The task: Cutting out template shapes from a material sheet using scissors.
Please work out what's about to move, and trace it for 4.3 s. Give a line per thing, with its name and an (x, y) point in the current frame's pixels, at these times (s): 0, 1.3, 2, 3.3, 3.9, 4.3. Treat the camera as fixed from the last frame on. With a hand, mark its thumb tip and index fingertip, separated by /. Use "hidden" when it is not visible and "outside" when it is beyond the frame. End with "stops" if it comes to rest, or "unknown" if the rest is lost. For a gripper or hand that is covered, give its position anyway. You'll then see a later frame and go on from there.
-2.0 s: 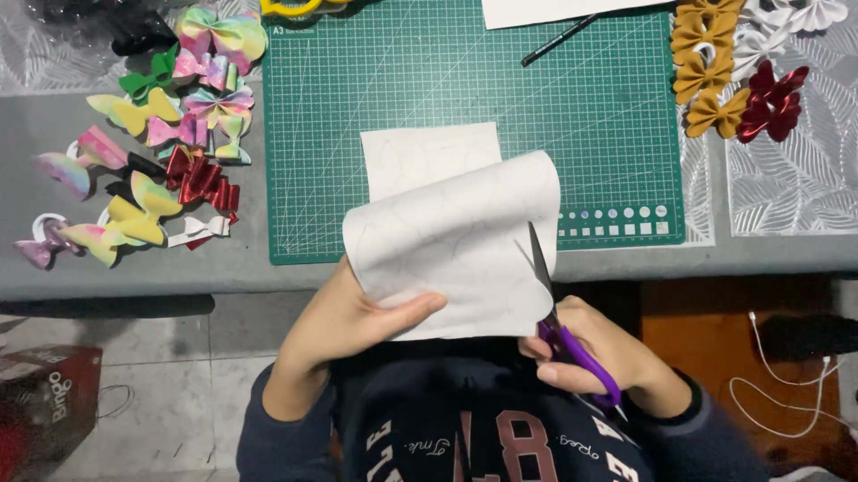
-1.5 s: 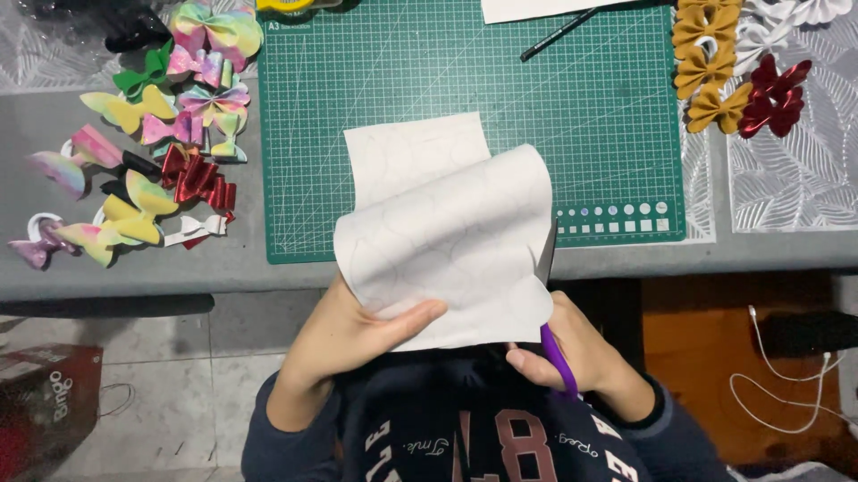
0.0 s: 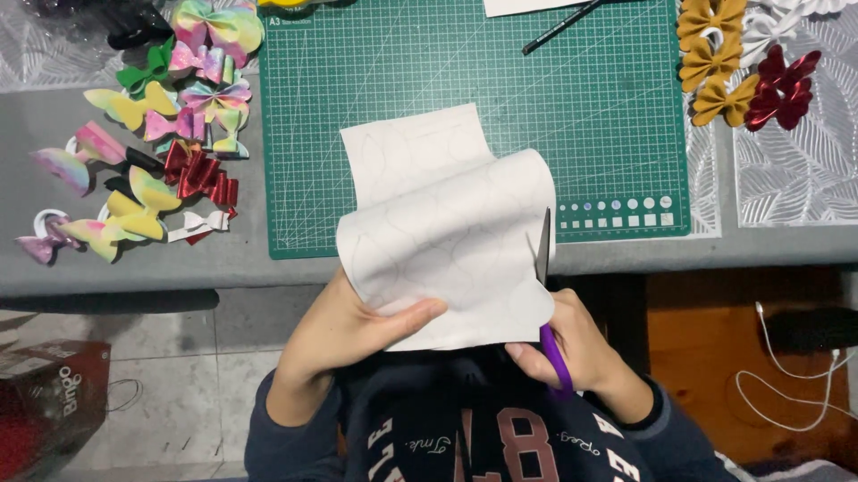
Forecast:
white material sheet with traced outlines: (446, 241) (457, 218) (475, 239) (470, 243) (464, 245) (460, 246)
purple-handled scissors: (547, 325) (566, 268) (586, 256) (579, 263) (571, 267) (571, 272)
left hand: (437, 312)/(434, 235) (446, 259)/(429, 204) (477, 285)/(458, 233) (462, 287)/(442, 228) (453, 285)/(435, 222) (449, 287)/(433, 226)
right hand: (513, 351)/(501, 323) (518, 345)/(511, 278) (546, 349)/(531, 257) (557, 359)/(526, 264) (551, 356)/(524, 269) (561, 362)/(513, 277)

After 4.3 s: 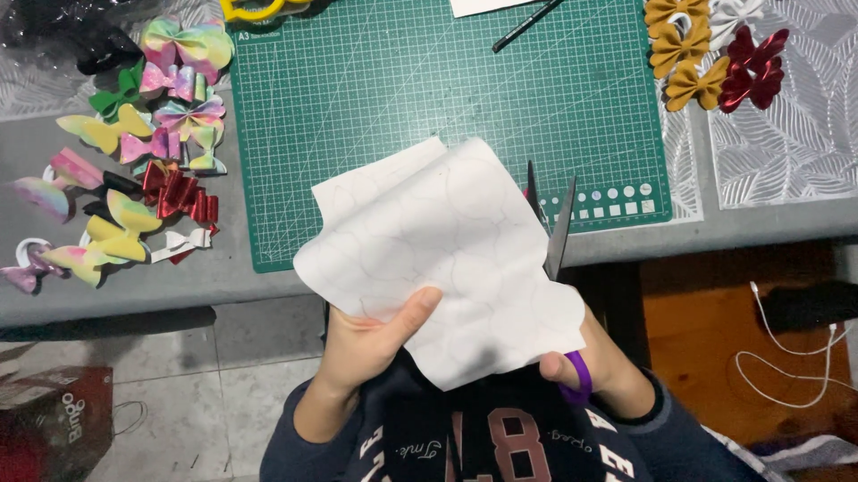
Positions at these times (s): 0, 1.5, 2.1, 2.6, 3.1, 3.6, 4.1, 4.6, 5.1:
white material sheet with traced outlines: (440, 254) (436, 256) (427, 254) (427, 254) (426, 252) (424, 245) (429, 246) stops
purple-handled scissors: (552, 273) (549, 297) (551, 305) (553, 305) (553, 306) stops
left hand: (431, 297)/(411, 237) (419, 296)/(406, 225) (409, 290)/(399, 217) (414, 293)/(406, 222) (409, 289)/(408, 215) (405, 286)/(407, 209) (407, 287)/(414, 211) (404, 289)/(414, 214) (406, 291)/(420, 219)
right hand: (545, 365)/(499, 281) (560, 372)/(533, 352) (555, 376)/(556, 353) (566, 374)/(546, 347) (564, 383)/(565, 350) (564, 390)/(569, 349) (570, 384)/(571, 342) (574, 386)/(592, 348) (584, 386)/(577, 343)

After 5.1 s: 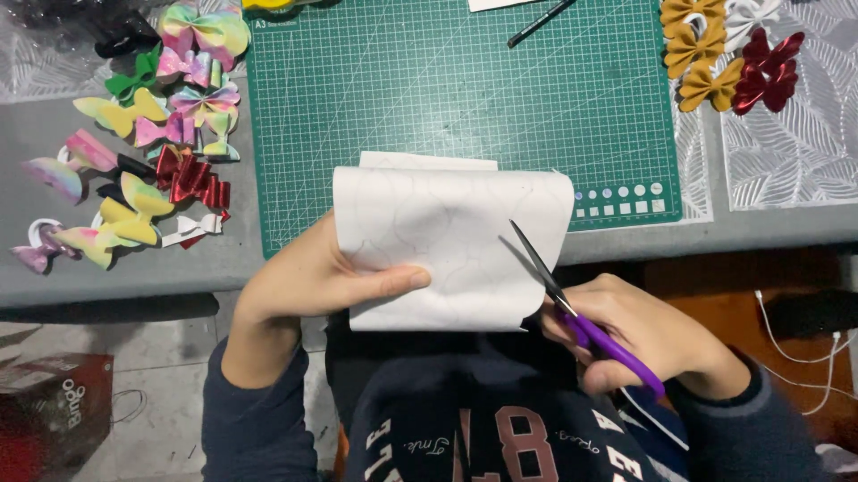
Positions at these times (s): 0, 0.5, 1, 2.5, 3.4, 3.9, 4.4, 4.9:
white material sheet with traced outlines: (448, 241) (451, 239) (454, 239) (464, 257) (461, 257) (464, 253) stops
left hand: (417, 284)/(434, 213) (416, 278)/(435, 203) (416, 279)/(437, 208) (445, 297)/(450, 233) (443, 291)/(445, 226) (444, 300)/(448, 238) (446, 298)/(448, 229) (445, 300)/(446, 218)
right hand: (595, 385)/(586, 343) (595, 390)/(595, 343) (596, 396)/(603, 350) (528, 356)/(508, 323) (530, 363)/(524, 343) (543, 369)/(524, 339) (533, 360)/(533, 348) (534, 357)/(523, 332)

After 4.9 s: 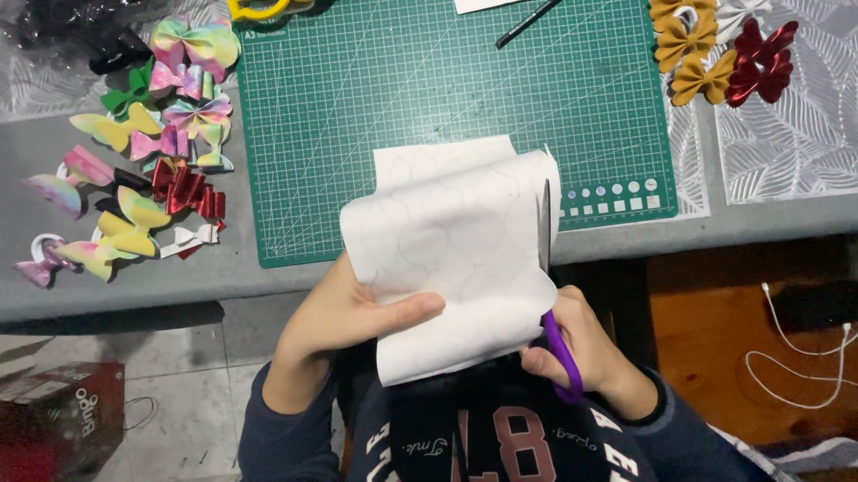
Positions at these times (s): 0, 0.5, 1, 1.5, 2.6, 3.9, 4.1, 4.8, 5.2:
white material sheet with traced outlines: (453, 257) (460, 237) (450, 229) (449, 229) (444, 237) (436, 239) (433, 241) (431, 244) (428, 248)
purple-handled scissors: (547, 303) (550, 300) (552, 287) (551, 286) (553, 268) (545, 273) (543, 275) (540, 282) (540, 290)
left hand: (432, 303)/(431, 222) (434, 212)/(438, 178) (432, 247)/(425, 200) (436, 261)/(417, 197) (456, 285)/(425, 229) (439, 284)/(412, 225) (435, 284)/(408, 225) (428, 286)/(408, 227) (423, 284)/(403, 225)
right hand: (523, 357)/(515, 332) (525, 358)/(503, 314) (532, 366)/(520, 338) (526, 363)/(525, 343) (521, 350)/(509, 257) (524, 352)/(493, 303) (521, 352)/(491, 307) (528, 358)/(493, 314) (527, 361)/(502, 320)

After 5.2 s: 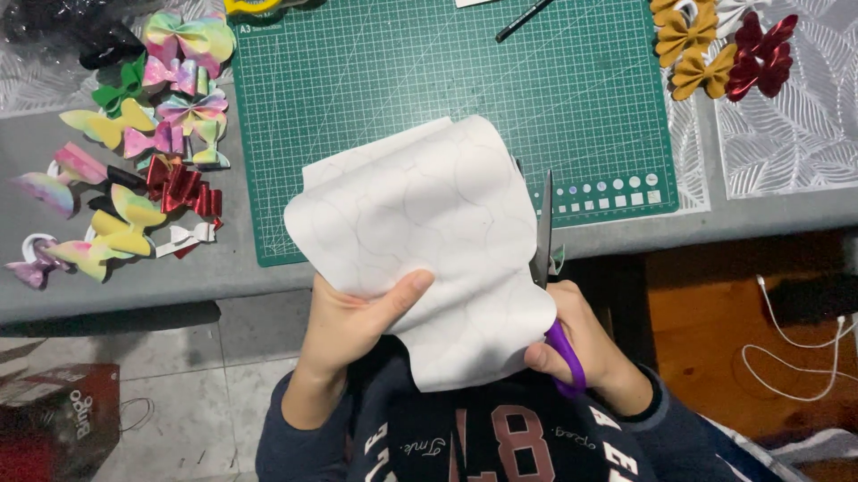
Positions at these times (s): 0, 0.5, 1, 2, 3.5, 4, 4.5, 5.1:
purple-handled scissors: (542, 284) (542, 290) (546, 292) (546, 295) (552, 302) (556, 306) stops
left hand: (424, 278)/(403, 218) (418, 279)/(400, 216) (419, 281)/(405, 212) (415, 285)/(408, 212) (413, 292)/(414, 213) (413, 295)/(414, 218) (415, 301)/(421, 231) (414, 299)/(423, 233)
right hand: (529, 355)/(503, 314) (534, 367)/(503, 319) (544, 366)/(505, 312) (567, 375)/(548, 337) (586, 381)/(569, 342) (581, 379)/(585, 341) (588, 388)/(580, 340) (588, 385)/(586, 344)

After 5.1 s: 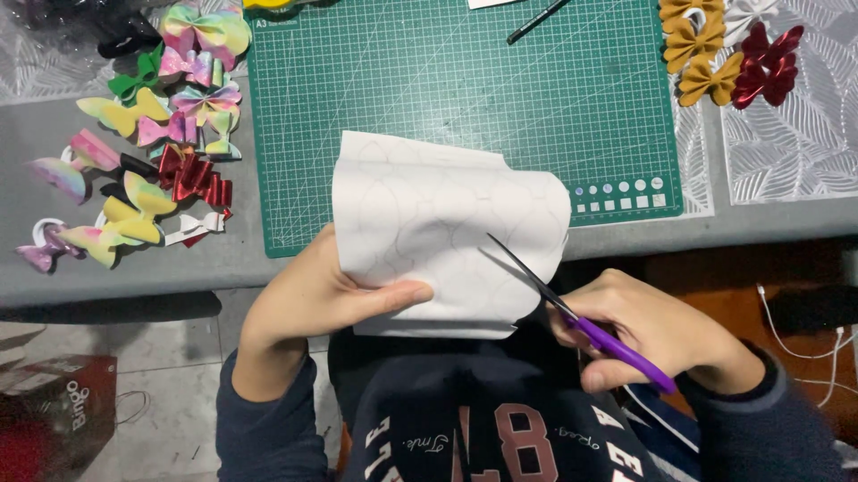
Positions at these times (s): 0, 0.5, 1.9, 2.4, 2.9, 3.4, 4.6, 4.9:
white material sheet with traced outlines: (445, 236) (450, 240) (456, 261) (457, 261) (453, 261) (454, 264) stops
purple-handled scissors: (567, 313) (568, 313) (555, 289) (556, 289) (551, 284) stops
left hand: (424, 296)/(434, 230) (421, 295)/(437, 220) (447, 291)/(435, 219) (444, 293)/(441, 234) stops
right hand: (595, 386)/(592, 347) (584, 386)/(593, 348) (514, 348)/(486, 289) (521, 360)/(486, 292) (507, 350)/(485, 292) stops

